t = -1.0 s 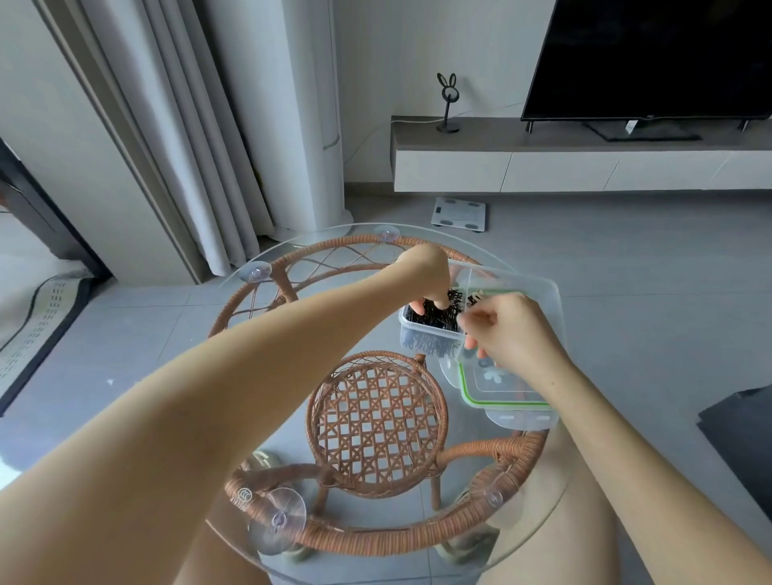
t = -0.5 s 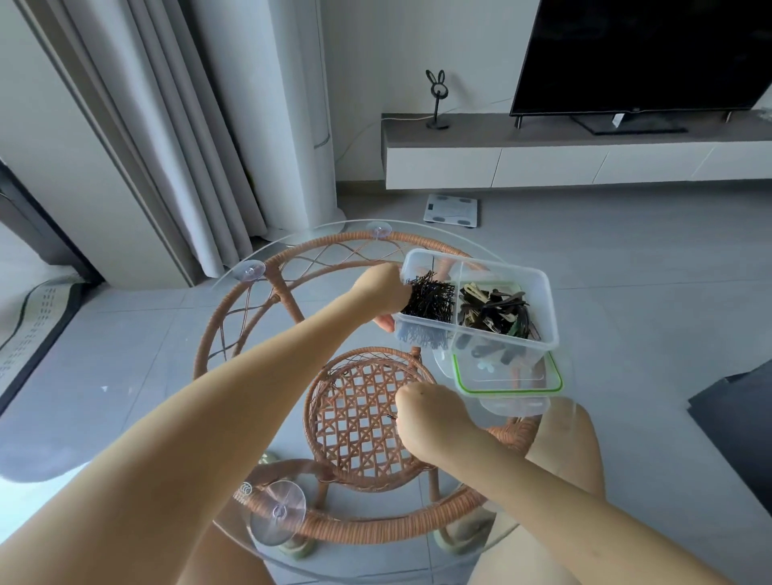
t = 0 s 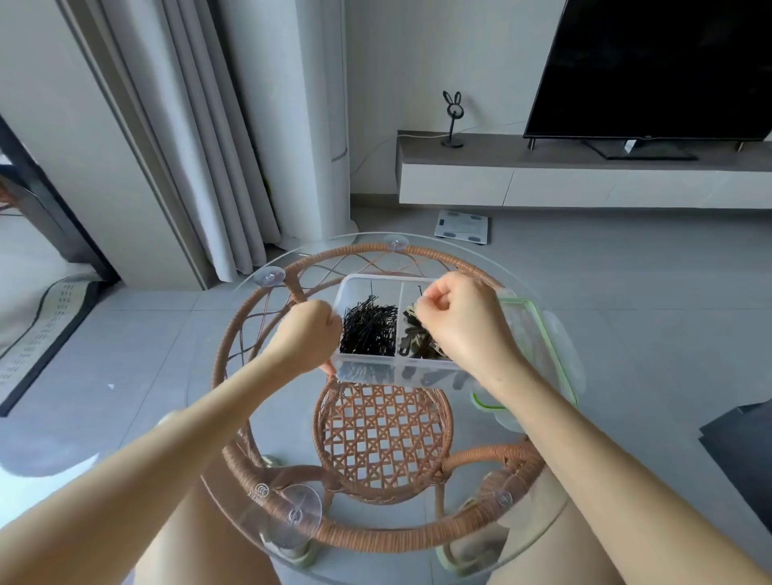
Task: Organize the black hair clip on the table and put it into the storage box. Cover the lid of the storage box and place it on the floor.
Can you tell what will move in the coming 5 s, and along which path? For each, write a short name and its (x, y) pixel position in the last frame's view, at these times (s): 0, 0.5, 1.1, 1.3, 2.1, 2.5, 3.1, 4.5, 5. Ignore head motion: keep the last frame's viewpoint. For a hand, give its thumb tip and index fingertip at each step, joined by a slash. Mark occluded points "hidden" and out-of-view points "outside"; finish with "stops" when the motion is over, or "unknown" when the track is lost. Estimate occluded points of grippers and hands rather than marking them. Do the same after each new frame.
clear plastic storage box with hair clips: (408, 330) (376, 353) (375, 354) (376, 356) (368, 355) (368, 355) (366, 357) (348, 382) (347, 386)
green-rimmed lid with flower print: (526, 356) (526, 356) (517, 362) (524, 342) (373, 341) (371, 338) (367, 340) (346, 373) (342, 375)
left hand: (326, 314)/(321, 341) (294, 331)/(289, 357) (287, 335)/(288, 348) (291, 338)/(290, 356) (305, 313)/(302, 314) (301, 308)/(298, 315) (302, 311)/(292, 320) (355, 284)/(326, 285) (303, 342)/(278, 391)
right hand: (424, 298)/(423, 307) (437, 304)/(436, 312) (477, 386)/(484, 370) (508, 344)/(511, 345) (427, 265)/(449, 291) (426, 281)/(442, 303) (425, 285)/(431, 298) (372, 384)/(397, 450) (390, 360)/(437, 397)

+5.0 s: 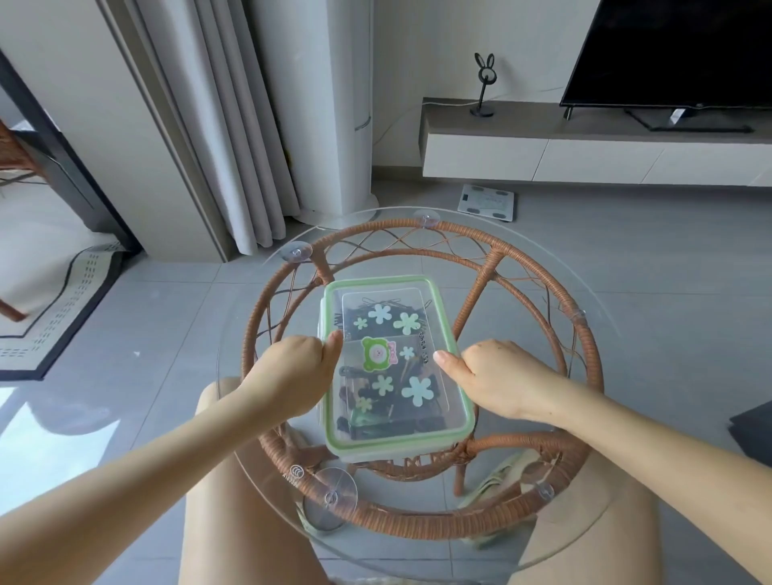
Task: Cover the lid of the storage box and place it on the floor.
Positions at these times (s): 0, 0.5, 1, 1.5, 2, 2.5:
clear plastic storage box with hair clips: (391, 372) (372, 377) (244, 430) (58, 407) (257, 390) (381, 385)
green-rimmed lid with flower print: (392, 362) (373, 364) (245, 404) (66, 390) (258, 381) (382, 379)
left hand: (340, 323)/(315, 372) (334, 320)/(317, 361) (215, 452)/(211, 424) (7, 418)/outside (222, 386)/(191, 395) (346, 375)/(329, 374)
right hand: (433, 345)/(482, 385) (424, 359)/(451, 411) (278, 415)/(268, 467) (418, 320)/(429, 306) stops

